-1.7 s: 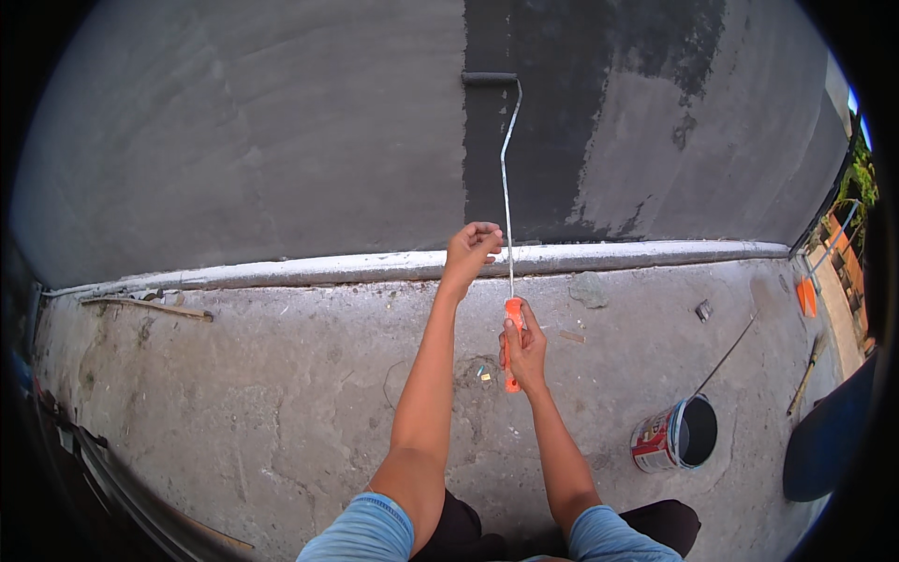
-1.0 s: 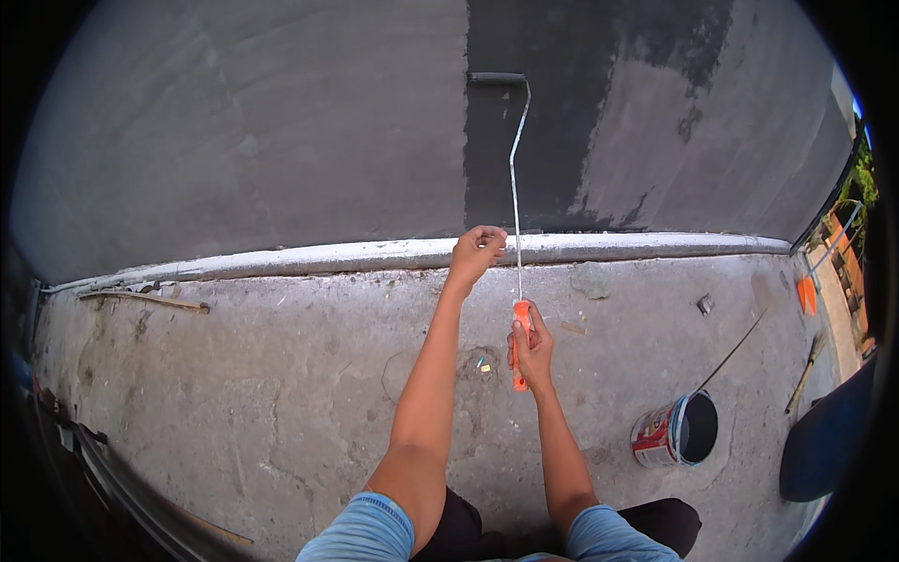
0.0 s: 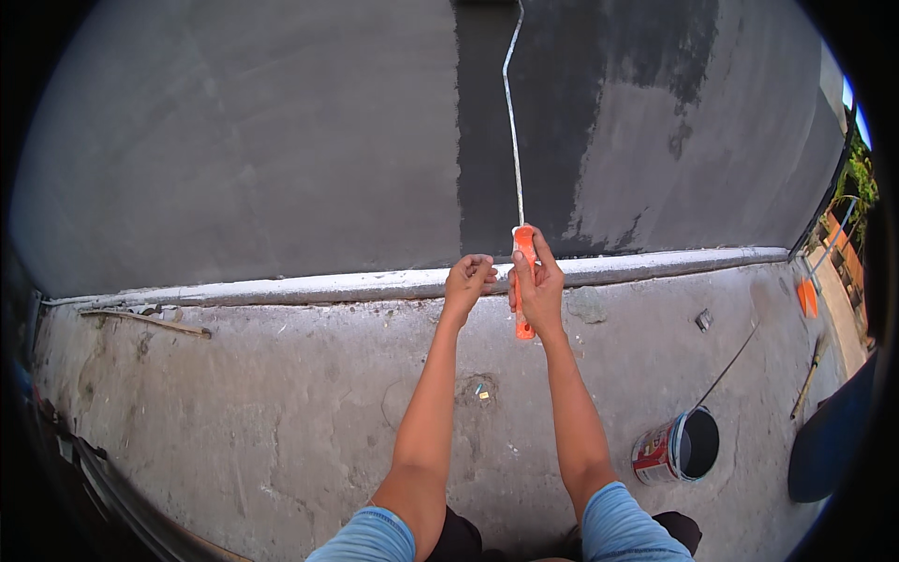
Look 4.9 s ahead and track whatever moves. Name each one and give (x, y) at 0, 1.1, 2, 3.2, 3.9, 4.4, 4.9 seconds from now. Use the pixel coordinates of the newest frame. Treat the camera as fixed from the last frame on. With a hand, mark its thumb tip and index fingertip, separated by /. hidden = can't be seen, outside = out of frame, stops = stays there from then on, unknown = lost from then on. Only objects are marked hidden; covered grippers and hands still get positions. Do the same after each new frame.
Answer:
paint roller with orange handle: (517, 166) (457, 129) (460, 195) (455, 228) (464, 241) (462, 291) (461, 300)
left hand: (491, 255)/(491, 260) (439, 217)/(448, 218) (439, 232)/(441, 235) (457, 266)/(463, 267) (465, 255)/(463, 254) (464, 308)/(460, 305) (462, 315)/(458, 312)
right hand: (517, 253)/(528, 227) (457, 214)/(470, 188) (459, 285)/(475, 261) (453, 316)/(466, 291) (463, 332)/(478, 306) (458, 376)/(471, 353) (456, 384)/(469, 361)

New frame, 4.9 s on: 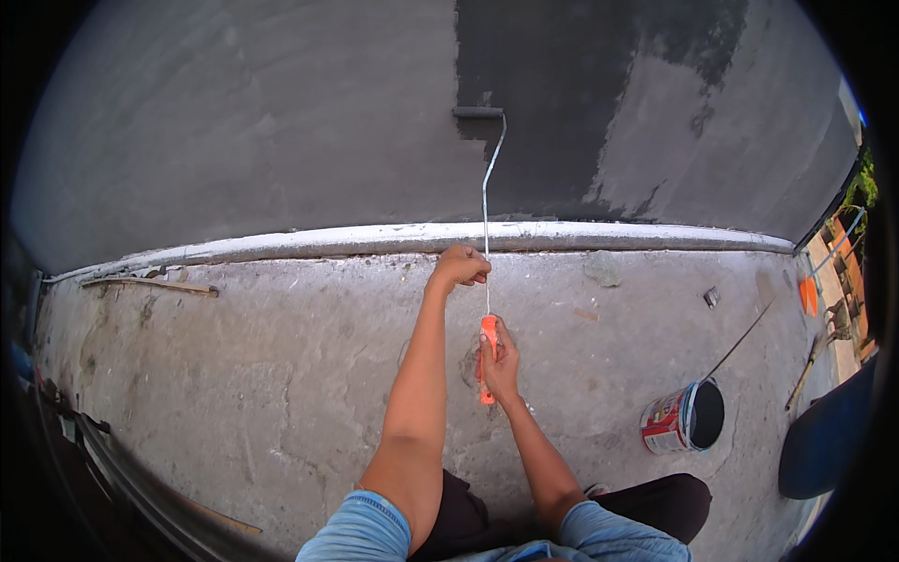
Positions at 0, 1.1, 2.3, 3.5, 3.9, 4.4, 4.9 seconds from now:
paint roller with orange handle: (487, 253) (483, 232) (482, 279) (486, 267) (482, 305) stops
left hand: (488, 268)/(483, 265) (485, 251)/(479, 248) (484, 295)/(478, 290) (490, 285)/(484, 280) (483, 321)/(478, 316) stops
right hand: (481, 338)/(493, 316) (479, 321)/(492, 300) (478, 357)/(488, 338) (482, 350)/(494, 331) (479, 374)/(489, 358) (470, 373)/(481, 357) (472, 373)/(483, 357)

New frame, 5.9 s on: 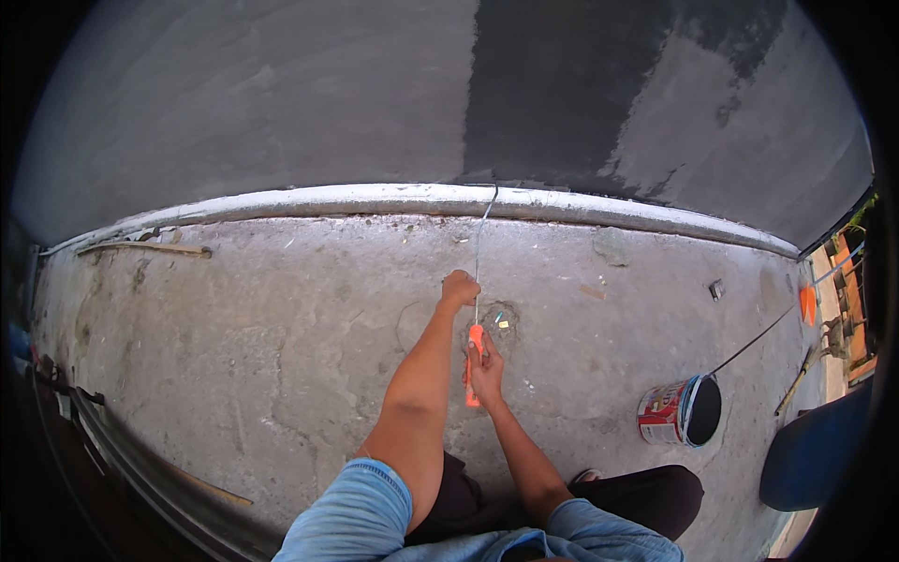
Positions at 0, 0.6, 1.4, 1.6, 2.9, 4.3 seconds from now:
paint roller with orange handle: (476, 278) (477, 286) (492, 271) (484, 280) (488, 280) (504, 282)
left hand: (476, 289)/(473, 286) (477, 297)/(474, 293) (494, 284)/(490, 278) (484, 291)/(480, 286) (488, 289)/(484, 282) (504, 292)/(500, 284)
right hand: (469, 344)/(482, 328) (472, 351)/(482, 337) (487, 344)/(498, 328) (481, 344)/(491, 330) (483, 345)/(493, 332) (504, 344)/(512, 331)

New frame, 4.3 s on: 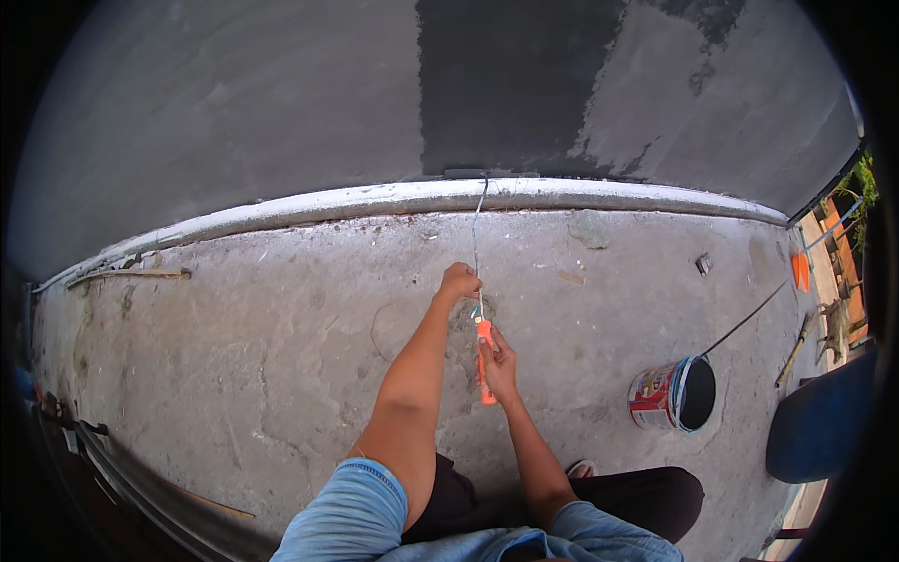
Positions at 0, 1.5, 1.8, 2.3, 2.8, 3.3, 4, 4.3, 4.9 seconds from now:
paint roller with orange handle: (478, 275) (508, 240) (583, 142) (860, 210) (759, 465) (760, 443) (750, 437) (729, 411) (682, 393)
red and white paint bucket: (673, 393) (673, 393) (673, 393) (673, 393) (673, 393) (674, 393) (657, 371) (617, 331) (574, 316)
wooden stirring stick: (739, 325) (739, 325) (739, 325) (739, 325) (739, 325) (724, 318) (690, 277) (629, 227) (526, 254)
left hand: (480, 285)/(475, 278) (513, 263)/(509, 253) (589, 192)/(584, 168) (634, 314)/(626, 302) (663, 384)/(639, 366) (666, 381)/(651, 372) (634, 349)/(636, 347) (580, 305)/(584, 298) (522, 295)/(522, 295)
right hand: (481, 340)/(489, 325) (501, 342)/(516, 317) (555, 282)/(586, 257) (845, 325)/(858, 311) unknown

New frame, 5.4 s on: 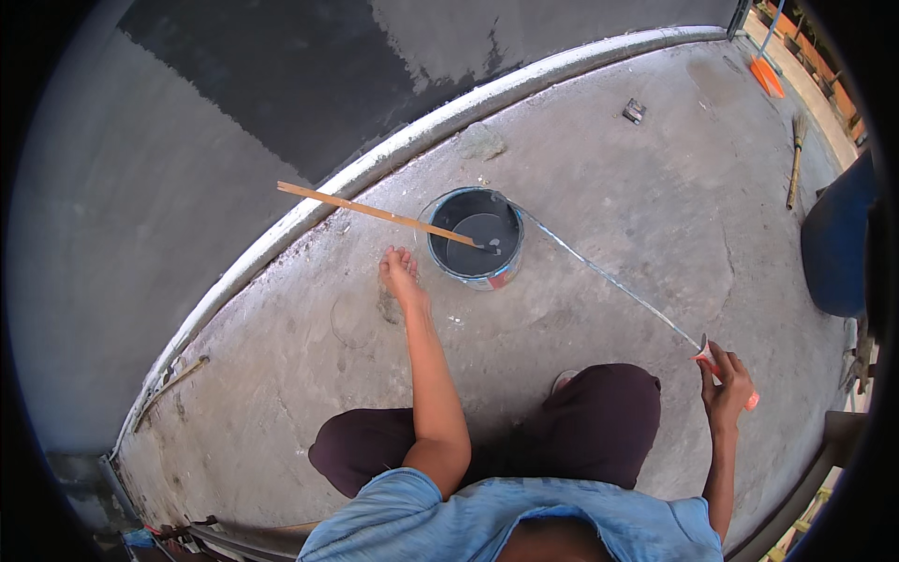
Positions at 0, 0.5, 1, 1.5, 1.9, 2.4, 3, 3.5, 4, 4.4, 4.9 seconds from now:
paint roller with orange handle: (618, 287) (615, 280) (615, 284) (627, 153) (601, 108) (604, 121) (590, 118) (585, 104) (578, 63) (569, 7) (569, 36)
left hand: (392, 248)/(390, 247) (397, 247)/(389, 244) (366, 248)/(362, 243) (353, 214)/(341, 208) (424, 115)/(416, 109) (563, 207)/(548, 210) (525, 271)/(504, 269) stops
right hand: (703, 364)/(714, 345) (699, 366)/(710, 352) (690, 389)/(708, 377) (682, 275)/(686, 252) (653, 179)/(654, 162) (646, 183)/(647, 169) (628, 175)/(629, 162) (624, 170)/(626, 154) (617, 137)/(622, 117) (606, 84)/(611, 65) (613, 116)/(613, 100)

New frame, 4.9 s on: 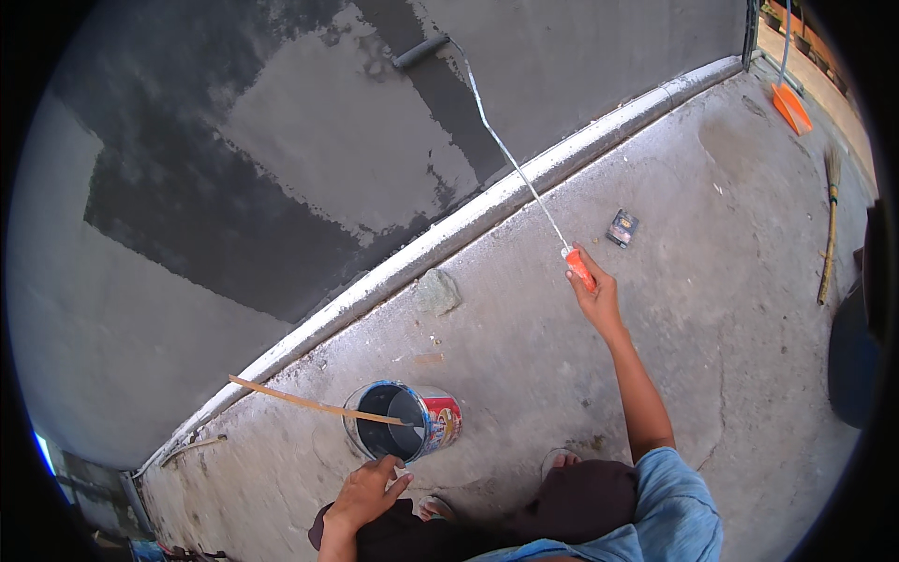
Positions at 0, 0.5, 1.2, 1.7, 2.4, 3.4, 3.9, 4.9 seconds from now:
paint roller with orange handle: (514, 164) (543, 236) (539, 261) (520, 232) (528, 253) (535, 261) (531, 268) (479, 194)
right hand: (570, 274)/(576, 247) (590, 324)/(596, 301) (583, 339)/(589, 319) (566, 328)/(574, 305) (571, 340)/(577, 319) (577, 342)/(583, 323) (579, 349)/(585, 329) (532, 304)/(539, 276)

